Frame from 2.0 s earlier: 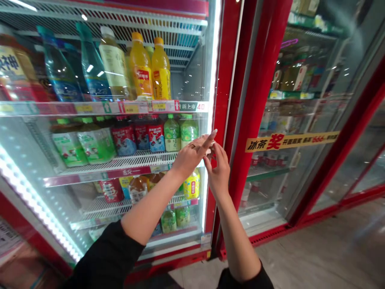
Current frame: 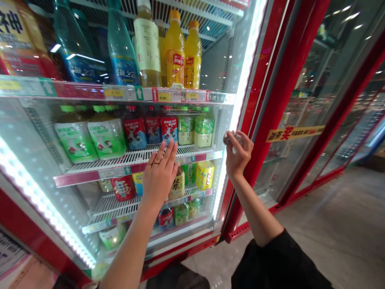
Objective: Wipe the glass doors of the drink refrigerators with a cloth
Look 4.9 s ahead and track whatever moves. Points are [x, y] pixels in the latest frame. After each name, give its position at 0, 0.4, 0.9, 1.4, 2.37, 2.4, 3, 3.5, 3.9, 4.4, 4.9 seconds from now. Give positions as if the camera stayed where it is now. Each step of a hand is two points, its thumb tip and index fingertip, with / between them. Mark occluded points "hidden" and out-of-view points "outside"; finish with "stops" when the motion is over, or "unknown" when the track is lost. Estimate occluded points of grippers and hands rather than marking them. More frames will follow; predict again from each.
small crumpled white cloth: [228, 138] [216, 133] [212, 132] [207, 132] [206, 133] [204, 132] [188, 132] [193, 132] [168, 137] [150, 138] [142, 128]
left hand: [175, 162]/[177, 144] [176, 162]/[177, 144] [172, 163]/[176, 147] [153, 163]/[150, 145] [156, 165]/[146, 147] [156, 165]/[146, 147] [151, 166]/[142, 147] [150, 167]/[138, 147] [144, 170]/[135, 149] [134, 177]/[123, 156] [129, 175]/[115, 153]
right hand: [232, 141]/[226, 133] [220, 140]/[212, 131] [218, 137]/[212, 128] [210, 135]/[206, 126] [207, 139]/[204, 130] [207, 137]/[204, 127] [193, 136]/[187, 126] [196, 138]/[191, 130] [174, 145]/[163, 137] [159, 146]/[145, 137] [151, 137]/[136, 124]

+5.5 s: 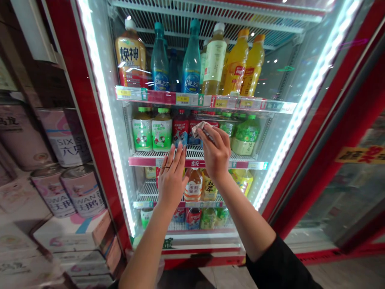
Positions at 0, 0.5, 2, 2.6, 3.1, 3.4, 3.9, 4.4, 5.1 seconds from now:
small crumpled white cloth: [199, 129] [210, 130] [199, 135] [196, 140] [175, 133] [184, 144] [168, 141] [168, 130] [155, 136]
left hand: [185, 168]/[185, 147] [190, 167]/[193, 148] [174, 166]/[173, 145] [173, 165]/[170, 146] [173, 164]/[170, 146] [171, 164]/[170, 146] [159, 164]/[156, 144] [154, 164]/[150, 144] [152, 163]/[145, 145]
right hand: [204, 138]/[194, 128] [216, 138]/[207, 126] [207, 143]/[197, 133] [204, 149]/[195, 138] [182, 142]/[167, 129] [193, 152]/[180, 141] [176, 148]/[161, 140] [173, 137]/[160, 128] [159, 144]/[147, 136]

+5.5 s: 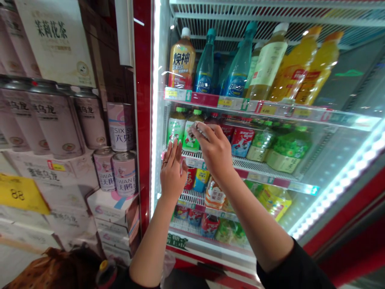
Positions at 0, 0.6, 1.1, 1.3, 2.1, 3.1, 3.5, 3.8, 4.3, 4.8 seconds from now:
small crumpled white cloth: [194, 130] [185, 129] [184, 126] [174, 132] [173, 132] [152, 130] [139, 121] [143, 126] [137, 128] [138, 137]
left hand: [180, 161]/[180, 142] [178, 159]/[176, 140] [173, 160]/[170, 140] [174, 160]/[169, 140] [162, 159]/[154, 139] [155, 158]/[148, 140] [153, 158]/[145, 141] [147, 159]/[140, 141] stops
right hand: [197, 137]/[186, 127] [187, 137]/[177, 128] [188, 134]/[177, 124] [177, 139]/[168, 134] [176, 140]/[167, 134] [155, 135]/[150, 134] [141, 126]/[138, 125] [147, 132]/[141, 131] [140, 133]/[138, 134] [141, 141]/[139, 142]

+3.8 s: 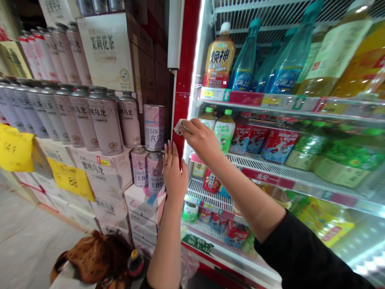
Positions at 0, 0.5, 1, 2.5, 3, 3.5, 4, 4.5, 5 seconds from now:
small crumpled white cloth: [179, 127] [173, 129] [173, 137] [189, 141] [207, 142] [211, 143] [218, 145] [222, 146] [228, 150]
left hand: [180, 159]/[174, 142] [179, 160]/[173, 141] [178, 160]/[172, 142] [191, 162]/[185, 143] [201, 165]/[199, 146] [207, 165]/[203, 146] [223, 161]/[223, 145] [227, 161]/[225, 146] [221, 150]/[223, 144]
right hand: [183, 132]/[176, 131] [176, 133]/[173, 134] [176, 141]/[173, 143] [193, 147]/[187, 143] [211, 151]/[200, 144] [216, 151]/[205, 142] [226, 143]/[219, 142] [234, 160]/[221, 144] [261, 171]/[259, 151]

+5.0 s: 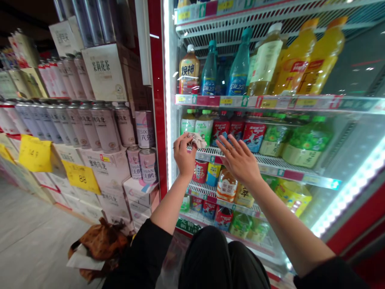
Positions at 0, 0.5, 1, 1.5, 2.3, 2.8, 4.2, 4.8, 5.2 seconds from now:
small crumpled white cloth: [197, 141] [196, 142] [187, 136] [189, 135] [209, 146] [217, 149] [219, 143] [230, 141] [244, 149]
left hand: [192, 141]/[193, 137] [199, 151]/[197, 137] [188, 144]/[191, 132] [192, 141]/[191, 129] [207, 154]/[216, 145] [215, 157]/[227, 146] [217, 151]/[229, 142] [227, 152]/[241, 142] [243, 160]/[259, 150]
right hand: [224, 156]/[216, 140] [222, 157]/[217, 140] [224, 160]/[219, 145] [226, 162]/[222, 146] [235, 166]/[235, 151] [234, 166]/[234, 151] [247, 177]/[237, 164] [250, 177]/[244, 163] [261, 177]/[261, 163]

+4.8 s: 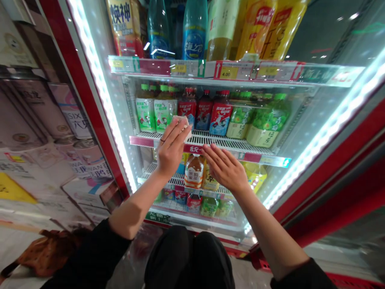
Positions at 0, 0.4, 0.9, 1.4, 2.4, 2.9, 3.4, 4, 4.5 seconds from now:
small crumpled white cloth: [182, 125] [199, 135] [211, 144] [201, 122] [217, 126] [220, 138] [236, 141] [249, 149] [264, 158]
left hand: [181, 140]/[192, 127] [199, 148]/[212, 136] [207, 156]/[224, 148] [202, 138]/[216, 123] [216, 142]/[232, 127] [217, 150]/[238, 140] [229, 154]/[253, 146] [241, 160]/[269, 153] [253, 169]/[282, 166]
right hand: [210, 165]/[201, 151] [220, 165]/[218, 150] [220, 168]/[218, 153] [221, 168]/[218, 154] [238, 174]/[223, 163] [248, 174]/[251, 159] [247, 173]/[241, 158] [255, 179]/[249, 162] [270, 185]/[275, 168]

